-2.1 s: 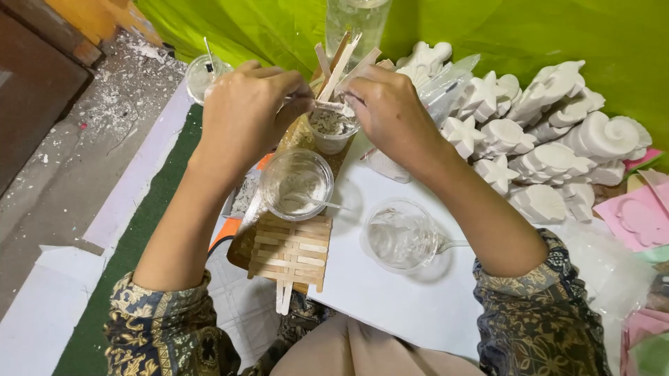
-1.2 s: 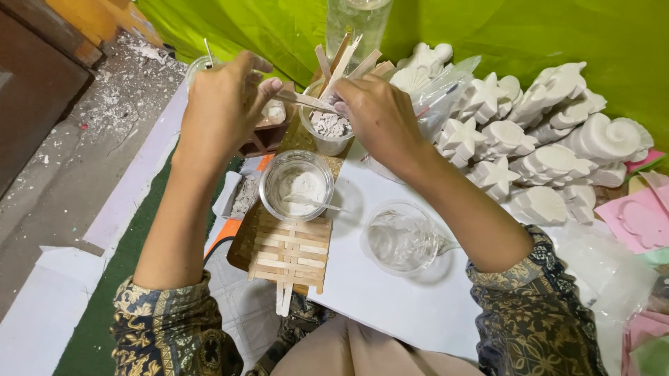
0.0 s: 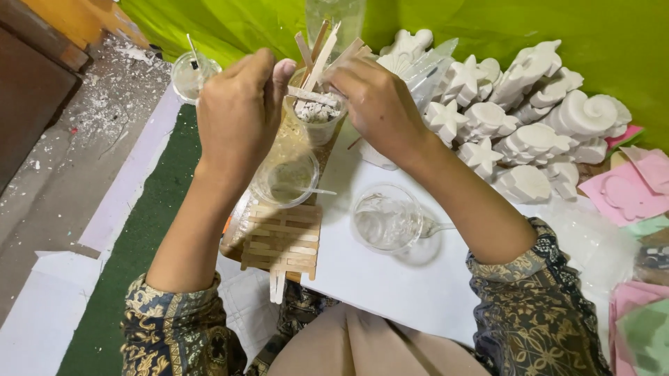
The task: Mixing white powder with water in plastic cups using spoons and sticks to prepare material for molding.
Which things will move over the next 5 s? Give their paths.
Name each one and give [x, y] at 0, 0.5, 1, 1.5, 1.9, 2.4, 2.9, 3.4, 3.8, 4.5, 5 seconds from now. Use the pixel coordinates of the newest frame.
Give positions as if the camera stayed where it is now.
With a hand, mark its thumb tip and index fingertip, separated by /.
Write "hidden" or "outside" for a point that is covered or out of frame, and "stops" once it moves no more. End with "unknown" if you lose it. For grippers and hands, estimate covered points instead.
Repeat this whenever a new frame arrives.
clear plastic spoon: [436, 228] [436, 228] [427, 229] [514, 198] [496, 187] [347, 115] [305, 57] [306, 63] [311, 64] [305, 71] [287, 54]
clear plastic cup with white residue: [386, 219] [386, 219] [375, 216] [444, 245] [449, 248] stops
left hand: [289, 62]/[260, 94] [257, 166]/[245, 165] [384, 248]/[336, 205] [452, 283]/[426, 217] [441, 315]/[409, 221] [328, 137]/[320, 111] [283, 85]/[284, 85] [297, 73]/[282, 88] [293, 71]/[284, 89] [298, 73]/[284, 89] [287, 71]/[299, 67]
right hand: [358, 86]/[324, 77] [450, 152]/[428, 143] [437, 237]/[433, 221] [529, 220]/[520, 204] [515, 196]/[497, 186] [362, 104]/[376, 112] [317, 50]/[333, 45] [312, 75]/[326, 93] [317, 81]/[329, 88] [325, 81]/[315, 89] [304, 97]/[306, 62]

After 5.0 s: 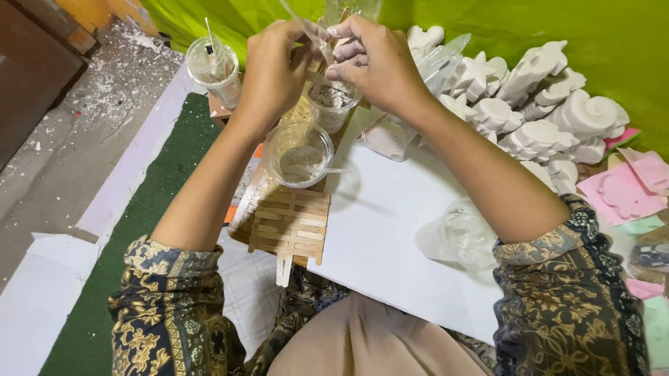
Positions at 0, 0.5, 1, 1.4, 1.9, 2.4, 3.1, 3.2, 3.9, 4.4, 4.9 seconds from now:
clear plastic spoon: [311, 34] [317, 27] [309, 32] [315, 35] [310, 37] [313, 35] [298, 25] [298, 24] [302, 31] [312, 32] [317, 32]
left hand: [310, 51]/[322, 48] [329, 47]/[325, 56] [327, 48]/[318, 65] [329, 60]/[327, 71] [323, 64]/[315, 72] [319, 42]/[323, 44] [315, 37]/[324, 27] [319, 40]/[329, 28] [313, 39]/[302, 50] [324, 41]/[301, 48] [328, 41]/[313, 54]
right hand: [325, 77]/[329, 43] [323, 68]/[340, 48] [336, 65]/[335, 56] [330, 63]/[338, 62] [331, 72]/[336, 61] [331, 68]/[338, 67] [325, 56]/[344, 55] [322, 57]/[336, 49] [331, 72]/[328, 59] [327, 53]/[325, 44] [340, 50]/[338, 65]

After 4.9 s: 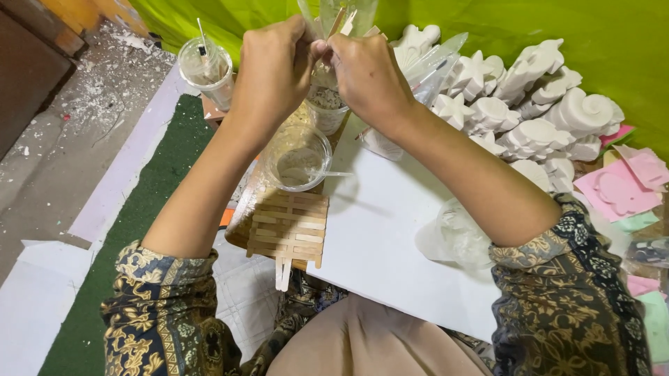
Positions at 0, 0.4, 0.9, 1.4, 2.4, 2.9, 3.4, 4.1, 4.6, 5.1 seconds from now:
clear plastic spoon: [314, 33] [312, 34] [306, 41] [318, 33] [322, 37] [339, 17] [357, 89] [376, 159] [381, 173] [381, 173]
clear plastic cup with white residue: [455, 234] [455, 234] [455, 234] [455, 234] [455, 234] [455, 234] [455, 234] [455, 234] [461, 234] [384, 201]
left hand: [324, 43]/[310, 57] [316, 43]/[292, 62] [306, 34]/[299, 49] [315, 34]/[300, 47] [318, 40]/[305, 46] [332, 44]/[316, 49] [301, 64]/[316, 38] [360, 254]/[349, 247] [464, 277]/[444, 210] [441, 247]/[411, 193]
right hand: [337, 52]/[335, 67] [323, 54]/[337, 59] [330, 63]/[333, 61] [327, 63]/[335, 73] [338, 61]/[348, 51] [341, 30]/[359, 27] [402, 43]/[428, 64] [407, 153]/[405, 151] [427, 177]/[421, 168] [530, 232]/[526, 209]

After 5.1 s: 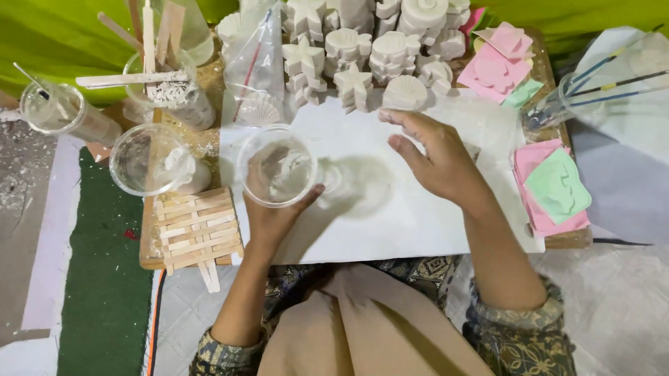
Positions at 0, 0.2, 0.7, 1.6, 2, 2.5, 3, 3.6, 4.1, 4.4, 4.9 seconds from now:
clear plastic cup with white residue: [282, 169] [256, 187] [239, 202] [226, 213] [215, 215] [212, 206] [228, 181] [292, 197] [382, 167] [390, 165] [387, 162]
left hand: [326, 187]/[281, 150] [304, 192]/[246, 164] [284, 201]/[218, 180] [280, 205]/[208, 185] [273, 210]/[201, 192] [274, 208]/[205, 184] [283, 184]/[217, 157] [327, 199]/[282, 158] [380, 216]/[341, 159] [314, 199]/[277, 164] [236, 205]/[232, 199]
right hand: [388, 139]/[381, 119] [377, 186]/[390, 152] [335, 173]/[348, 143] [292, 235]/[310, 189] [296, 204]/[317, 161] [265, 210]/[266, 173] [313, 239]/[333, 193] [334, 202]/[340, 185] [368, 200]/[390, 168] [366, 205]/[388, 172] [327, 238]/[327, 207]

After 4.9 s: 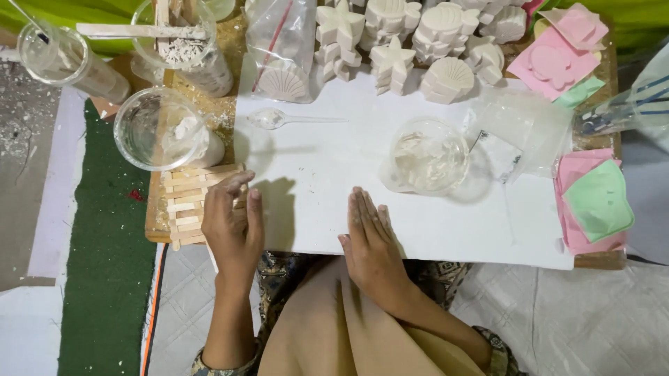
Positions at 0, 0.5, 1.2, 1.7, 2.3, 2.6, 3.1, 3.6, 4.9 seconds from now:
left hand: [252, 189]/[248, 181] [251, 203]/[241, 192] [252, 210]/[236, 192] [253, 206]/[239, 188] stops
right hand: [346, 232]/[350, 201] [326, 190]/[311, 152] [308, 188]/[281, 179] [309, 216]/[300, 181] [307, 214]/[310, 156] [296, 194]/[300, 151] [301, 194]/[311, 179] [301, 184]/[308, 179] [302, 194]/[296, 175]

